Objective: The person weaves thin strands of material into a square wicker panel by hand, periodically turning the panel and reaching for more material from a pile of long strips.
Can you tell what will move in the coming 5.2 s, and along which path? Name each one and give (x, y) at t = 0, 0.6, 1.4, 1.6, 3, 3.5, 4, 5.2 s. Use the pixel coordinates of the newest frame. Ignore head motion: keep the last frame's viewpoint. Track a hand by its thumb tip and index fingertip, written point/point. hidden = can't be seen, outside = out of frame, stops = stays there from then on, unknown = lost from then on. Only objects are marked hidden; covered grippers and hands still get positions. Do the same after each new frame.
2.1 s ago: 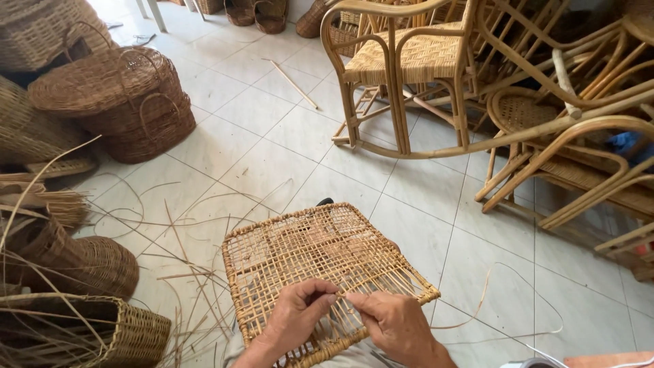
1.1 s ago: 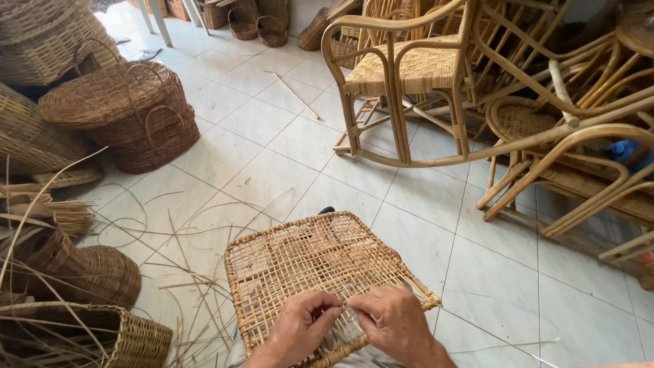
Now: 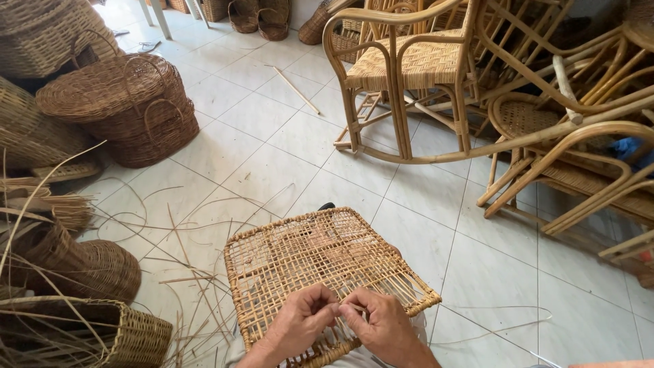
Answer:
left hand: (340, 305)/(334, 314) (335, 305)/(332, 314) (332, 320)/(333, 309) (332, 320)/(335, 310) (337, 315)/(333, 321) (334, 310)/(331, 316) (335, 312)/(330, 314) (329, 302)/(330, 307)
right hand: (339, 308)/(345, 318) (338, 317)/(330, 299) (341, 324)/(328, 320) (338, 325)/(333, 319) (354, 304)/(351, 311) (355, 315)/(356, 323) (336, 315)/(345, 325) (334, 304)/(333, 311)

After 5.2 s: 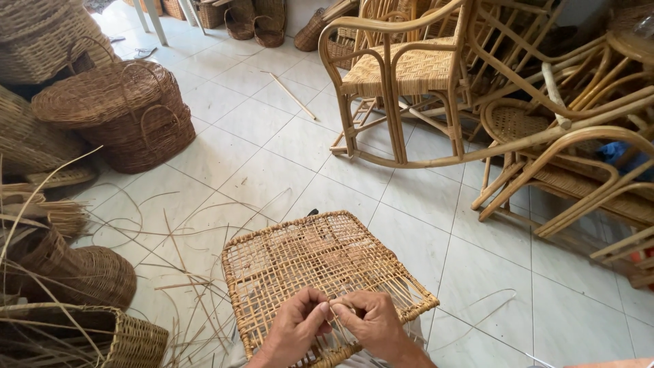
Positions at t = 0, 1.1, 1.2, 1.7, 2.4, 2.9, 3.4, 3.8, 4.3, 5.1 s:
long thin wicker strand: (331, 305) (321, 306) (315, 335) (325, 317) (344, 304) (347, 316) (344, 308) (345, 315) (341, 310) (335, 313)
left hand: (329, 306)/(330, 310) (315, 299)/(319, 303) (306, 293)/(310, 295) (313, 299)/(317, 294) (332, 315)/(334, 303) (342, 329)/(340, 314) (338, 318)/(338, 310) (339, 319)/(343, 313) (328, 317)/(330, 306) (326, 319)/(332, 308)
right hand: (333, 307)/(333, 314) (323, 324)/(327, 332) (321, 345)/(328, 352) (422, 260)/(427, 255) (356, 307)/(352, 310) (355, 316)/(351, 312) (357, 312)/(349, 310) (356, 313)/(347, 312) (356, 313)/(345, 310) (346, 318)/(337, 317)

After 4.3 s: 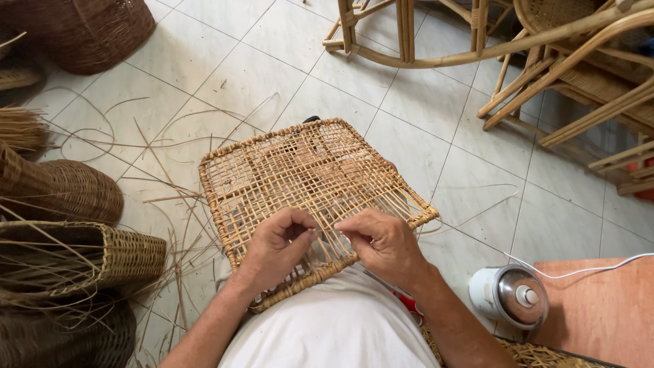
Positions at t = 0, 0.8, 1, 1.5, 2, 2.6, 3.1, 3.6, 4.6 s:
long thin wicker strand: (330, 229) (323, 232) (323, 229) (340, 222) (345, 223) (346, 231) (337, 246) (333, 230) (343, 206)
left hand: (316, 235)/(317, 224) (313, 238)/(319, 227) (319, 240)/(321, 226) (333, 230)/(336, 220) (339, 224)/(342, 222) (342, 233)/(342, 233) (315, 236)/(319, 232) (321, 236)/(318, 209) (337, 210)/(337, 205)
right hand: (347, 231)/(334, 229) (336, 237)/(325, 235) (337, 235)/(326, 233) (351, 229)/(340, 225) (356, 229)/(348, 227) (348, 240)/(353, 242) (348, 262)/(344, 250) (355, 248)/(342, 234) (353, 210)/(345, 208)

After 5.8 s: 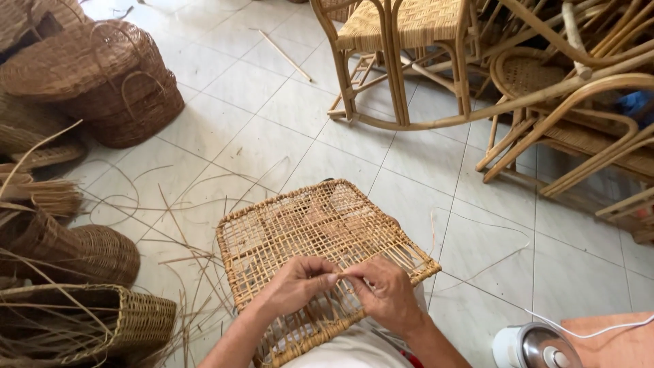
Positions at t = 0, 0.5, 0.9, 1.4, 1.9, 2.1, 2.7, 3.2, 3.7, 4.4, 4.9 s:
long thin wicker strand: (340, 274) (338, 275) (333, 286) (344, 290) (338, 287) (337, 291) (336, 290) (331, 290) (340, 294) (337, 304) (339, 297)
left hand: (336, 279)/(340, 286) (331, 279)/(336, 284) (325, 287)/(333, 288) (339, 295)/(343, 287) (335, 297)/(334, 289) (335, 293)/(335, 288) (330, 293)/(333, 288) (326, 291)/(326, 293) (307, 284)/(304, 281) (334, 312)/(327, 309) (337, 291)/(322, 307)
right hand: (348, 279)/(343, 277) (343, 277)/(340, 274) (341, 289)/(339, 289) (352, 290)/(347, 290) (343, 292)/(339, 292) (340, 297)/(336, 292) (341, 300)/(339, 296) (340, 297)/(331, 294) (357, 298)/(347, 297) (338, 306)/(326, 302) (329, 299)/(330, 304)

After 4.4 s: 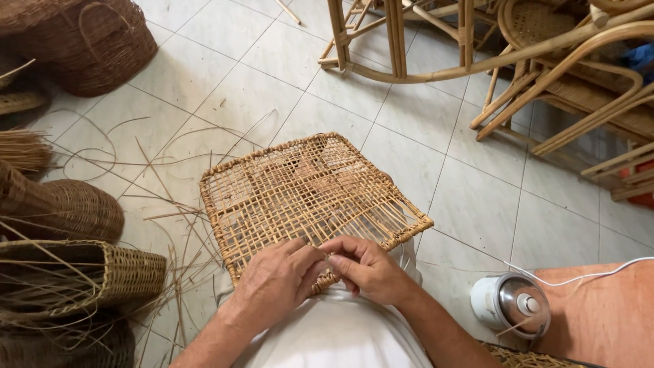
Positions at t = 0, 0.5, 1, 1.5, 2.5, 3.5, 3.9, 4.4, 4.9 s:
long thin wicker strand: (328, 259) (330, 252) (321, 255) (322, 253) (316, 255) (315, 251) (320, 256) (311, 251) (312, 260)
left hand: (325, 266)/(318, 263) (328, 246)/(313, 261) (315, 252)/(321, 240) (319, 261)/(322, 249) (320, 261)/(308, 251) (299, 255)/(294, 263) (313, 265)/(318, 250) (311, 255)/(306, 251) (312, 271)/(301, 266)
right hand: (329, 261)/(316, 257) (320, 254)/(321, 259) (318, 260)/(328, 266) (326, 254)/(334, 259) (319, 257)/(322, 263) (321, 253)/(325, 257) (321, 257)/(326, 264) (312, 257)/(315, 249) (313, 256)/(322, 266)

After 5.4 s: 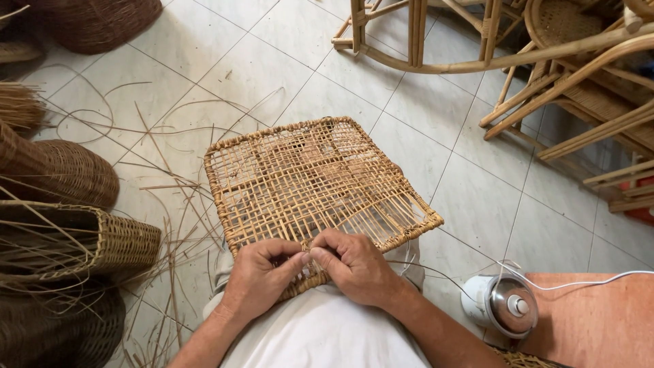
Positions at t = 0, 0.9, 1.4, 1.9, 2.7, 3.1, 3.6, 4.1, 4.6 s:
long thin wicker strand: (309, 249) (311, 253) (319, 261) (363, 280) (364, 282) (365, 282) (366, 272) (365, 276) (368, 269)
left hand: (309, 256)/(309, 252) (307, 256)/(303, 262) (313, 262)/(307, 271) (353, 284)/(350, 285) (358, 283)/(351, 288) (355, 287)/(350, 288) (357, 262)/(368, 254) (361, 269)/(359, 265) (362, 266)/(360, 269)
right hand: (314, 250)/(316, 261) (319, 258)/(316, 261) (328, 267)/(327, 268) (367, 286)/(362, 288) (366, 283)/(358, 285) (371, 285)/(363, 282) (374, 259)/(366, 277) (361, 262)/(357, 283) (370, 279)/(367, 302)

